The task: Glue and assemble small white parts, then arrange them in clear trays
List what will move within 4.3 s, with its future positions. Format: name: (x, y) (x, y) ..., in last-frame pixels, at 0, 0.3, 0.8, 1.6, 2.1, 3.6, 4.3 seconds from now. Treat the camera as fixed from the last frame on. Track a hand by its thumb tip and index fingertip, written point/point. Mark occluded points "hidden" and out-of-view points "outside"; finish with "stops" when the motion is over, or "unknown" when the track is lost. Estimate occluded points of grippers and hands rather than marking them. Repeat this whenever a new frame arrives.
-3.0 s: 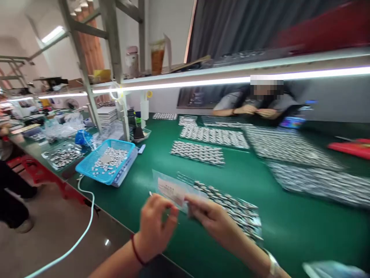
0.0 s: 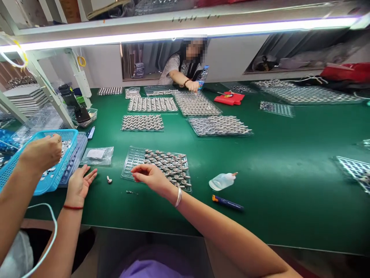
tiny dark circuit strip: (132, 192) (132, 192) (132, 192) (132, 192) (132, 192) (130, 191) (129, 202)
left hand: (89, 166)/(89, 165) (126, 190)/(124, 190) (142, 201)/(141, 198) (140, 199)/(138, 202) (139, 201)/(138, 200) (128, 206)/(128, 207) (124, 204)/(123, 203)
right hand: (132, 177)/(132, 174) (145, 191)/(144, 189) (145, 197)/(141, 198) (142, 201)/(140, 203) (143, 202)/(141, 203) (133, 194)/(131, 192) (134, 199)/(132, 201)

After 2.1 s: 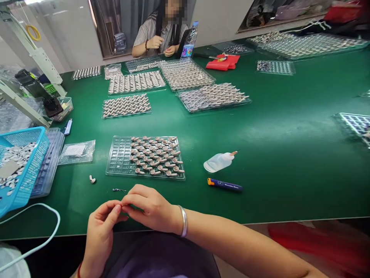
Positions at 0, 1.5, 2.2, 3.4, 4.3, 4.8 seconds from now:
tiny dark circuit strip: (119, 190) (116, 189) (114, 203) (126, 223) (128, 228) (130, 229)
left hand: (120, 207)/(121, 204) (107, 215)/(110, 214) (102, 214)/(104, 211) (120, 230)/(123, 227) (124, 231)/(126, 229) (125, 231)/(129, 230)
right hand: (124, 209)/(122, 209) (117, 196)/(115, 194) (115, 203)/(112, 207) (131, 223)/(126, 222) (131, 227)/(132, 232) (132, 227)/(134, 233)

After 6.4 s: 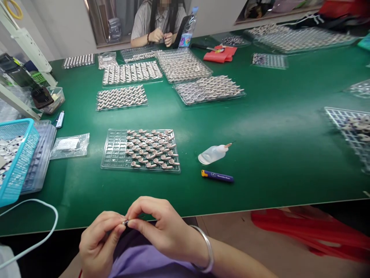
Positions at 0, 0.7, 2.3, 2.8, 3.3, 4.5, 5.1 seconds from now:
tiny dark circuit strip: (125, 222) (126, 227) (120, 225) (84, 221) hidden hidden hidden
left hand: (122, 227)/(126, 224) (117, 231)/(123, 226) (120, 226)/(122, 225) (60, 262)/(67, 242) (70, 223)/(85, 210) (98, 208)/(104, 206) (101, 210)/(106, 207)
right hand: (130, 222)/(131, 227) (130, 224)/(129, 233) (126, 226)/(126, 235) (115, 225)/(107, 209) (133, 203)/(128, 200) stops

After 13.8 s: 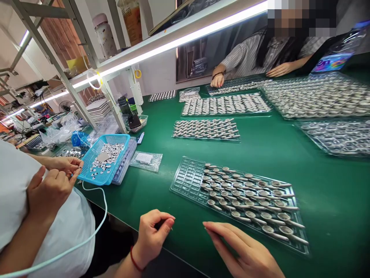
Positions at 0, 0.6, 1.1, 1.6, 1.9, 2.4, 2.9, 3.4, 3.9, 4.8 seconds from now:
white earbud shell: hidden hidden hidden hidden hidden (149, 188) (154, 191) (169, 202) (194, 221) (208, 234)
left hand: (172, 220)/(175, 221) (172, 219)/(175, 221) (172, 220)/(175, 221) (172, 220)/(175, 222) (172, 220)/(176, 221) (142, 193)/(140, 185) (150, 176)/(144, 180) (169, 204)/(164, 202) (191, 221)/(188, 216) (208, 236)/(207, 241)
right hand: (215, 233)/(204, 227) (214, 233)/(203, 228) (213, 233)/(203, 227) (214, 232)/(203, 227) (214, 234)/(203, 227) (214, 231)/(202, 222) (213, 228)/(202, 220) (196, 227)/(193, 219) (201, 228)/(196, 221) (223, 244)/(213, 236)

